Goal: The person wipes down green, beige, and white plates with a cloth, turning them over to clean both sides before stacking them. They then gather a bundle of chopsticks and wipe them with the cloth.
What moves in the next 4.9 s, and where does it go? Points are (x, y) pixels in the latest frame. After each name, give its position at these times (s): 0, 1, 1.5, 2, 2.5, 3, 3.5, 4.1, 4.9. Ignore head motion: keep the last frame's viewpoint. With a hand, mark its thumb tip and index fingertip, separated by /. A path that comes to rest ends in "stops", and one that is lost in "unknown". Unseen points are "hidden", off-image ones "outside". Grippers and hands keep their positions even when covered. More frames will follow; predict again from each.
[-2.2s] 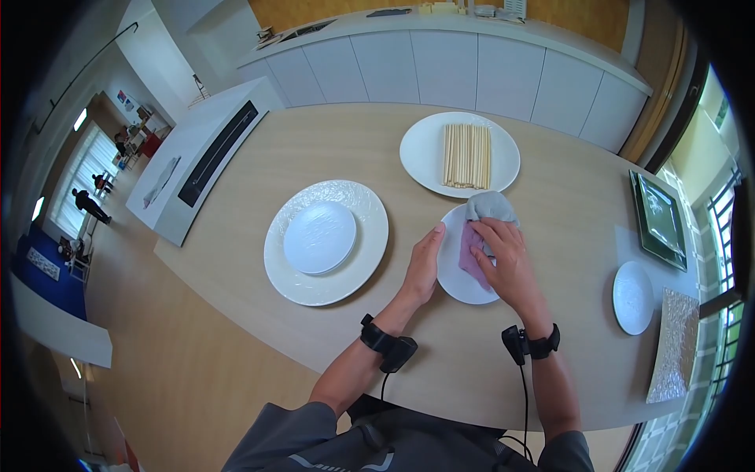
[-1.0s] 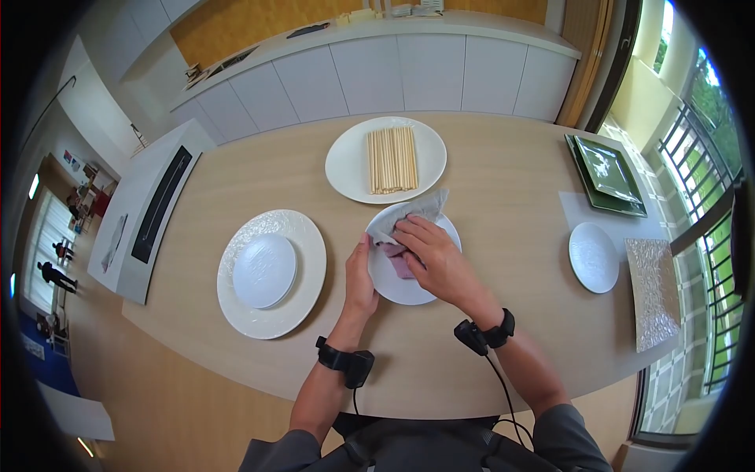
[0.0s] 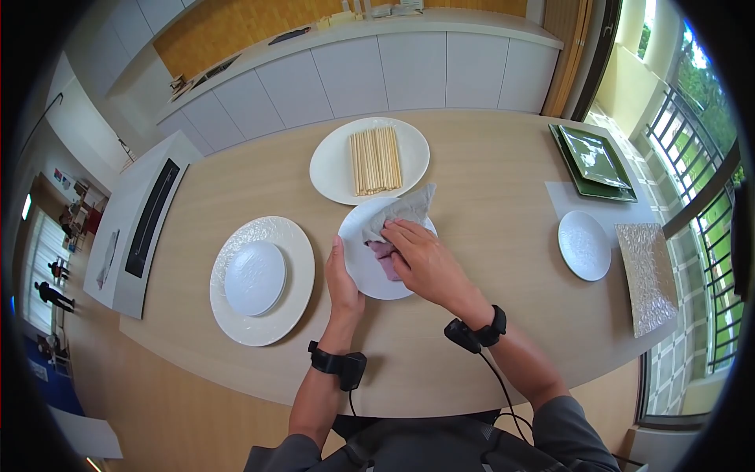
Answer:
pink and gray cloth: (392, 232) (393, 237) (379, 237) (379, 253) (389, 228) (375, 251) (372, 255) (373, 253) (405, 218)
left hand: (334, 239)/(358, 232) (333, 240)/(356, 229) (341, 241)/(366, 235) (328, 240)/(351, 230) (339, 241)/(365, 235) (338, 243)/(362, 236) (333, 242)/(358, 234) (336, 242)/(360, 237) (354, 241)/(371, 233)
right hand: (399, 255)/(388, 232) (398, 261)/(386, 244) (387, 266)/(372, 244) (387, 275)/(375, 264) (395, 254)/(384, 230) (382, 274)/(368, 256) (384, 282)/(367, 265) (383, 278)/(366, 262) (414, 232)/(406, 212)

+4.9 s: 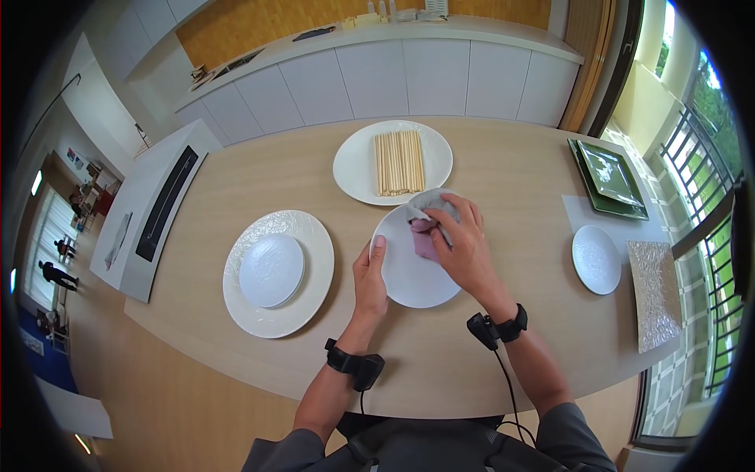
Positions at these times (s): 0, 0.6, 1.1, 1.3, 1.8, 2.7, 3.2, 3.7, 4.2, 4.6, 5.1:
small white round plate: (419, 256) (406, 278) (414, 246) (423, 237) (421, 256) (430, 258) (436, 241) (427, 246) (426, 250) (427, 246) (423, 265)
pink and gray cloth: (432, 219) (426, 249) (440, 231) (454, 230) (451, 238) (459, 238) (466, 232) (460, 236) (461, 235) (460, 235) (453, 240)
left hand: (380, 239)/(396, 233) (372, 240)/(389, 244) (377, 234)/(395, 230) (402, 243)/(404, 233) (382, 240)/(402, 245) (396, 257)/(407, 253) (423, 276)/(430, 263) (396, 259)/(419, 259) (379, 251)/(402, 250) (388, 255)/(410, 258) (375, 248)/(397, 245)
right hand: (440, 234)/(433, 214) (429, 245)/(425, 244) (442, 229)/(433, 227) (459, 229)/(449, 223) (458, 236)/(448, 230) (456, 236)/(447, 232) (467, 227)/(458, 225) (459, 233)/(447, 232) (457, 233)/(448, 231) (459, 233)/(449, 231) (450, 239)/(442, 237)

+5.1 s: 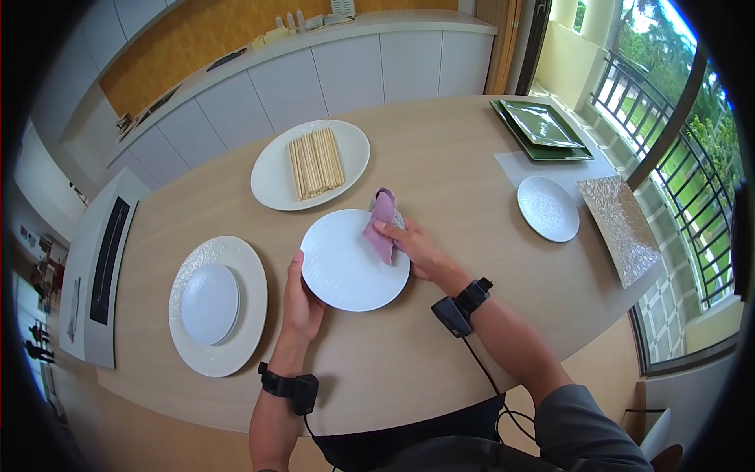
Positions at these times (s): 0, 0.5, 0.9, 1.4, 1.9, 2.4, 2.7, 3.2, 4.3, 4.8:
small white round plate: (355, 260) (358, 236) (356, 250) (360, 235) (355, 242) (356, 255) (359, 235) (356, 256) (355, 263) (363, 256)
pink and gray cloth: (382, 225) (395, 216) (388, 221) (395, 214) (390, 219) (386, 222) (394, 215) (386, 224) stops
left hand: (296, 253)/(322, 244) (331, 262)/(346, 254) (301, 255)/(330, 262) (317, 259)/(338, 250) (310, 257)/(336, 259) (295, 251)/(321, 244) (322, 260)/(342, 251) (295, 253)/(322, 255) (295, 251)/(321, 253) (309, 262)/(298, 233)
right hand: (377, 224)/(370, 226) (390, 211)/(382, 210) (383, 218)/(374, 220) (389, 211)/(381, 212) (386, 214)/(378, 216) (379, 221)/(371, 223) (390, 211)/(382, 210) (383, 218)/(375, 223) (379, 224)/(371, 228) (380, 222)/(372, 229)

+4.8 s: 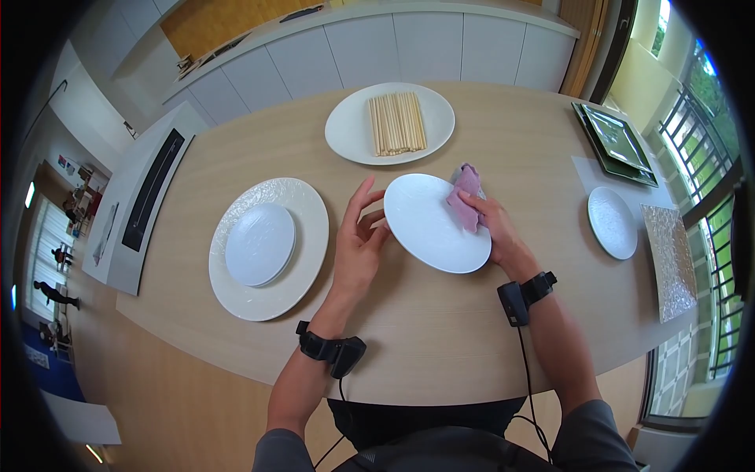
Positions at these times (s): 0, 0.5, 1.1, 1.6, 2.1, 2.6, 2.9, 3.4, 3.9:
small white round plate: (438, 223) (443, 240) (446, 230) (397, 201) (399, 205) (406, 208) (392, 200) (415, 217) (404, 209)
pink and gray cloth: (465, 198) (464, 197) (461, 200) (481, 179) (416, 196) (412, 190) (417, 200) (419, 188) (403, 202)
left hand: (386, 216)/(379, 184) (412, 252)/(411, 240) (404, 251)/(411, 228) (396, 219)/(397, 212) (371, 207)/(387, 200) (370, 206)/(395, 201) (355, 202)/(372, 190) (375, 207)/(402, 205) (356, 203)/(379, 191)
right hand: (463, 192)/(451, 198) (464, 191)/(451, 200) (468, 195)/(454, 198) (483, 172)/(475, 170) (429, 231)/(417, 189) (422, 225)/(411, 188) (425, 233)/(415, 202) (432, 219)/(414, 186) (420, 238)/(403, 208)

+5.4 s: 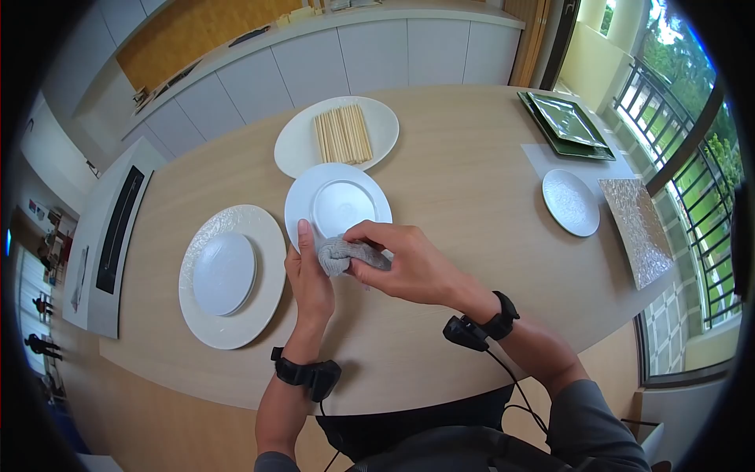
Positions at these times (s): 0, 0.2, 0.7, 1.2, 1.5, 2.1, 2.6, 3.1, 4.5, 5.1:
small white round plate: (339, 219) (358, 228) (370, 236) (361, 232) (346, 225) (338, 222) (346, 224) (349, 227) (324, 199) (368, 213)
pink and gray cloth: (347, 255) (347, 244) (368, 212) (380, 209) (379, 215) (373, 221) (366, 228) (374, 231) (397, 236) (416, 244)
left hand: (296, 227)/(321, 215) (312, 230)/(340, 223) (328, 231)/(355, 228) (318, 229)/(346, 224) (303, 228)/(331, 218) (295, 228)/(324, 215) (306, 229)/(326, 217) (307, 229)/(332, 218) (317, 228)/(318, 219) (348, 253)/(369, 238)
right hand: (359, 267)/(350, 242) (359, 258)/(345, 230) (381, 222)/(372, 199) (389, 217)/(390, 197) (387, 223)/(391, 203) (381, 228)/(387, 210) (377, 237)/(376, 217) (386, 236)/(378, 217) (398, 193)/(380, 216) (408, 201)/(393, 218)

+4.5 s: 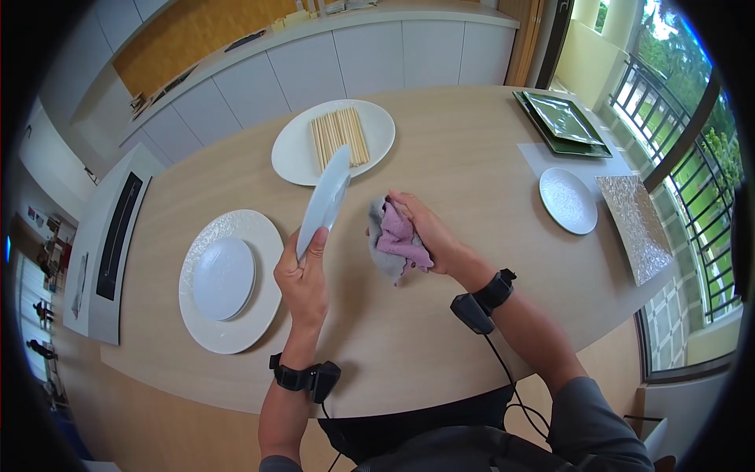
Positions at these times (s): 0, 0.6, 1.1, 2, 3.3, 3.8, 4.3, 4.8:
small white round plate: (323, 203) (366, 216) (375, 206) (548, 176) (582, 202) (572, 199) stops
pink and gray cloth: (396, 238) (415, 245) (415, 248) (414, 215) (400, 229) (404, 217) (400, 227) (398, 228)
left hand: (317, 231)/(317, 223) (348, 256)/(368, 240) (321, 229)/(312, 215) (503, 164)/(492, 161) (553, 189)/(542, 190) (504, 169)/(497, 174) (220, 231)/(215, 235) (201, 279)/(195, 286)
right hand: (396, 195)/(379, 219) (406, 203)/(392, 220) (405, 216)/(399, 223) (425, 222)/(415, 230) (399, 193)/(405, 221) (412, 187)/(406, 206) (398, 208)/(393, 212) (396, 211)/(389, 214)

